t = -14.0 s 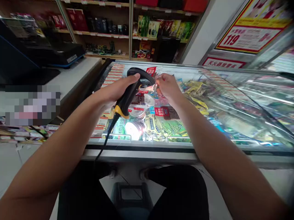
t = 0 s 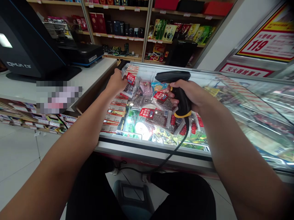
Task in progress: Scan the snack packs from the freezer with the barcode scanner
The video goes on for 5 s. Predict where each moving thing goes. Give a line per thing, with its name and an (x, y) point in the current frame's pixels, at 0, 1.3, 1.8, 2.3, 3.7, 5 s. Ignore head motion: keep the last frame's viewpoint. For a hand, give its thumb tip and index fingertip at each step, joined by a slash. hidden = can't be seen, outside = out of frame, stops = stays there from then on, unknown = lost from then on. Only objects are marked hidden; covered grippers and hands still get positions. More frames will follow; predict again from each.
black and yellow barcode scanner: (178, 87) (178, 99) (181, 89) (180, 92) (181, 92) (178, 96)
red-labelled clear snack pack: (130, 84) hidden (120, 95) hidden hidden hidden
red-labelled clear snack pack: (164, 99) (134, 102) (124, 87) (124, 93) stops
red-labelled clear snack pack: hidden (156, 107) (156, 107) (163, 104) (140, 89) (140, 93)
left hand: (127, 83)/(123, 75) (131, 94)/(136, 91) (122, 81)/(117, 81) (159, 106)/(153, 95) (136, 77)/(136, 72) (136, 80)/(135, 73)
right hand: (167, 88)/(172, 89) (170, 107)/(181, 108) (173, 94)/(177, 95) (168, 96)/(175, 98) (171, 98)/(178, 100) (169, 102)/(172, 101)

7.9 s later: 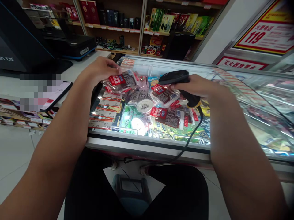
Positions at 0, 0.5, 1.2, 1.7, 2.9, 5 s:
black and yellow barcode scanner: (180, 83) (179, 86) (180, 86) (181, 77) (181, 85) hidden
red-labelled clear snack pack: (126, 95) (115, 81) stops
red-labelled clear snack pack: (164, 94) (164, 94) (163, 96) (154, 86) (124, 82) (116, 80)
red-labelled clear snack pack: hidden hidden hidden hidden (178, 116) (164, 128)
right hand: (170, 89)/(174, 88) (168, 92)/(175, 93) (170, 90)/(170, 90) (170, 83)/(171, 83) (170, 91)/(177, 91) unknown

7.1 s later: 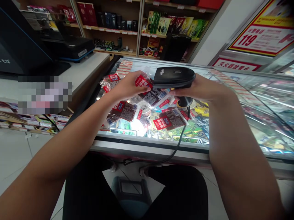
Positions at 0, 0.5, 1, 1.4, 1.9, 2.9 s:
black and yellow barcode scanner: (179, 82) (180, 85) (183, 85) (181, 84) (178, 92) (186, 84)
red-labelled clear snack pack: (152, 92) (137, 84) (136, 83) (133, 91) (131, 112) (131, 112)
red-labelled clear snack pack: (164, 101) (164, 101) (164, 101) (164, 101) (164, 101) (141, 89)
left hand: (149, 89)/(148, 80) (138, 78)/(134, 77) (140, 77)/(135, 75) (141, 85)/(137, 74) (138, 99)/(141, 90) (136, 75)/(139, 79)
right hand: (168, 95)/(164, 87) (170, 95)/(175, 95) (172, 96)/(179, 95) (171, 94)/(173, 92) (171, 98)/(174, 97) (175, 94)/(178, 92)

